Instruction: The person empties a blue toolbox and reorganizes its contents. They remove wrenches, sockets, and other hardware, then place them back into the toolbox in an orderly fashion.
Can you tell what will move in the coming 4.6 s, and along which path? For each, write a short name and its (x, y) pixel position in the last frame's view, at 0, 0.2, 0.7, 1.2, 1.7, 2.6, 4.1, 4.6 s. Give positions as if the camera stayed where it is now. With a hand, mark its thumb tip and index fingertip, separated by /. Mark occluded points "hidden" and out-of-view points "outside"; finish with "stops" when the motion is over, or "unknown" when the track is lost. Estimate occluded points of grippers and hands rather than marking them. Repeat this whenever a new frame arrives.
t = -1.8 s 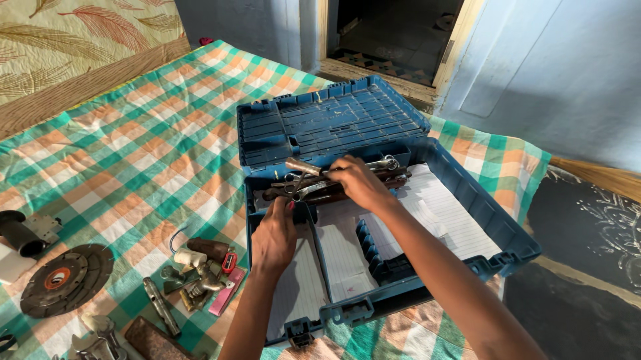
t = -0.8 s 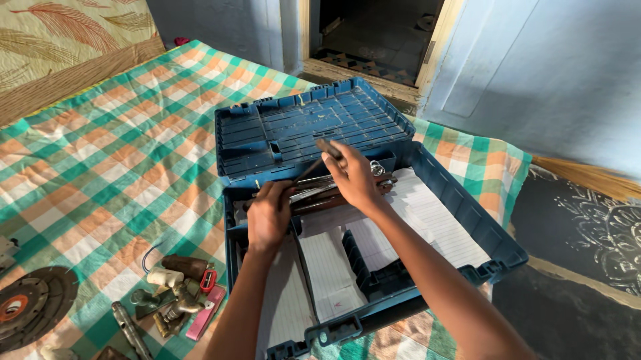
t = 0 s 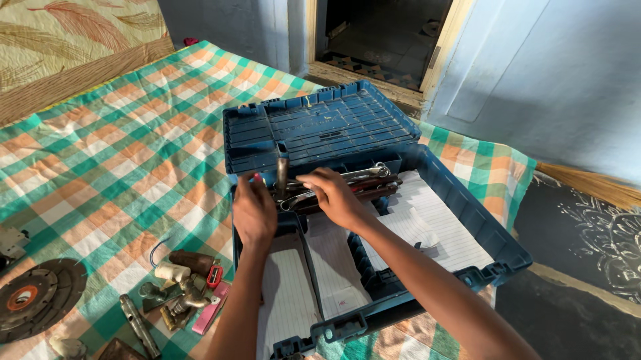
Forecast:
T-shaped socket wrench: (282, 178) (279, 190) (277, 193) (273, 195) (275, 193) (276, 193) (278, 193) (273, 195)
left hand: (258, 179)/(254, 175) (279, 185)/(269, 182) (276, 193)/(269, 185) (278, 191)/(269, 186) (280, 189)/(273, 181) (284, 194)/(270, 181) (270, 195)/(270, 183) (280, 190)/(273, 184)
right hand: (311, 186)/(298, 178) (309, 197)/(299, 190) (308, 202)/(299, 196) (305, 204)/(303, 196) (312, 195)/(310, 191) (315, 191)/(313, 191) (320, 189)/(315, 190) (314, 194)/(311, 192)

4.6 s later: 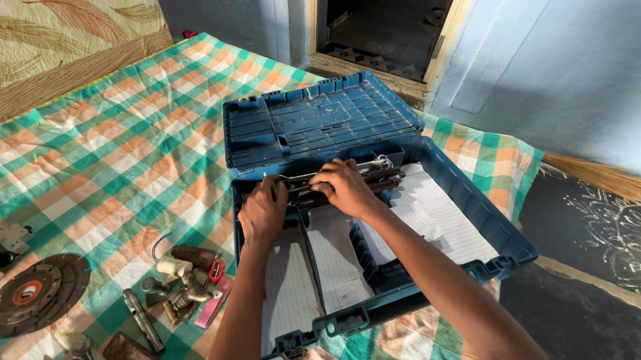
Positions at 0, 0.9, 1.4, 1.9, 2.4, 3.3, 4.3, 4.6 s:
left hand: (281, 183)/(275, 178) (280, 184)/(270, 180) (281, 183)/(268, 174) (277, 186)/(266, 175) (278, 183)/(271, 170) (288, 182)/(292, 156) (287, 181)/(275, 181) (285, 185)/(277, 184)
right hand: (316, 187)/(313, 185) (315, 194)/(313, 189) (324, 188)/(318, 187) (319, 192)/(312, 191) (311, 190)/(312, 185) (310, 179)/(306, 145) (323, 179)/(317, 179) (329, 190)/(315, 181)

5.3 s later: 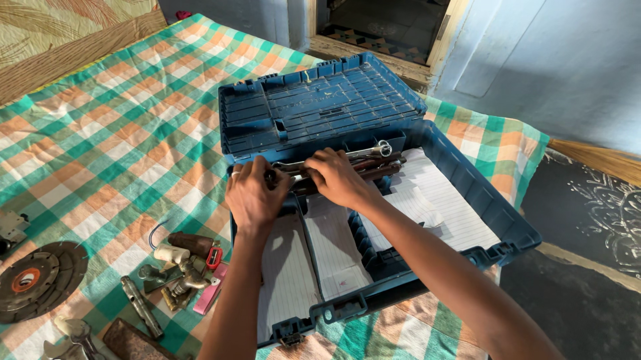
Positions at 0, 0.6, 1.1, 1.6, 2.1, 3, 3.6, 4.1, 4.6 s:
left hand: (276, 172)/(267, 174) (270, 178)/(262, 169) (272, 174)/(267, 165) (302, 180)/(300, 159) (334, 193)/(327, 169) (137, 315)/(117, 277) (148, 332)/(117, 308) (131, 316)/(100, 283) outside
right hand: (315, 175)/(308, 169) (321, 172)/(307, 168) (323, 176)/(307, 169) (308, 181)/(313, 146) (388, 170)/(369, 152) (139, 292)/(100, 268) (169, 273)/(195, 239) (138, 275)/(141, 251) outside

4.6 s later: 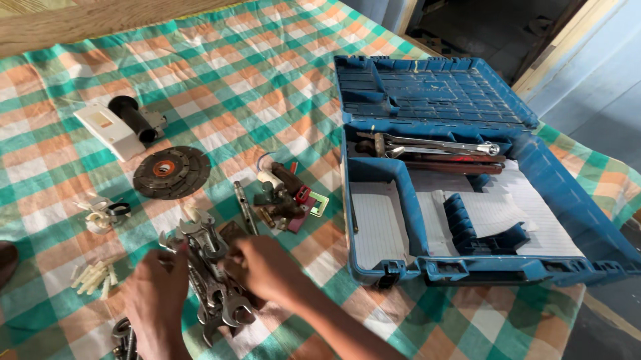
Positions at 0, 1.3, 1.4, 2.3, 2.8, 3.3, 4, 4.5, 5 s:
pair of dark open-end wrenches: (200, 275) (285, 199) (350, 198) (516, 217) (513, 216) (521, 219) stops
left hand: (184, 245)/(173, 263) (295, 215)/(301, 216) (366, 200)/(370, 200) (524, 213)/(506, 214) (495, 212)/(488, 200) (499, 237)/(487, 211) (496, 239)/(480, 230) (485, 213)/(471, 191) (490, 215)/(467, 199)
right hand: (223, 271)/(237, 264) (316, 203)/(316, 196) (380, 189)/(379, 185) (549, 202)/(544, 197) (527, 202)/(527, 197) (521, 211)/(527, 197) (524, 209)/(527, 198) (522, 213)/(528, 206) (521, 212)/(528, 207)

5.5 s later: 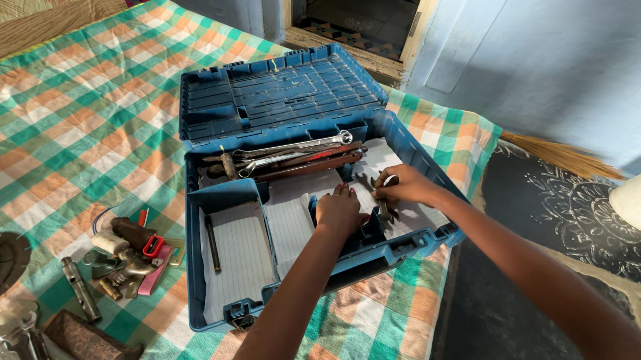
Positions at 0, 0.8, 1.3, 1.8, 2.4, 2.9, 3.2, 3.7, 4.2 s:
bunch of small steel open-end wrenches: hidden hidden hidden outside outside outside outside (396, 179) (392, 195)
left hand: (367, 219)/(351, 190) (368, 219)/(368, 190) (366, 203)/(371, 173) (107, 294)/(92, 259) outside outside (25, 323)/(32, 309) (392, 182)/(387, 175) (384, 192)/(365, 180)
right hand: (376, 194)/(378, 190) (383, 189)/(376, 178) (375, 192)/(371, 177) (118, 310)/(101, 297) outside outside/(2, 350) (0, 301)/(21, 282) (394, 168)/(389, 160) (401, 193)/(397, 183)

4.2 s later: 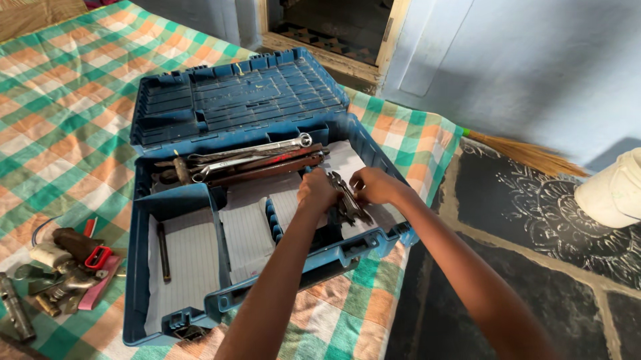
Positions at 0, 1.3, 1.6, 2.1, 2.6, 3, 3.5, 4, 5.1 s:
large silver open-end wrench: hidden outside outside outside outside (163, 189) (364, 175) (355, 192) (361, 176)
large rusty open-end wrench: hidden outside outside outside outside (169, 248) (340, 186) (354, 199) (360, 191)
left hand: (341, 194)/(323, 183) outside outside outside outside (161, 224)/(165, 226) (336, 166)/(326, 166) (346, 188)/(337, 183) (313, 223)/(312, 218)
right hand: (358, 195)/(355, 185) outside outside outside outside (164, 171)/(182, 152) (352, 173)/(361, 161) (357, 190)/(361, 184) (366, 186)/(373, 187)

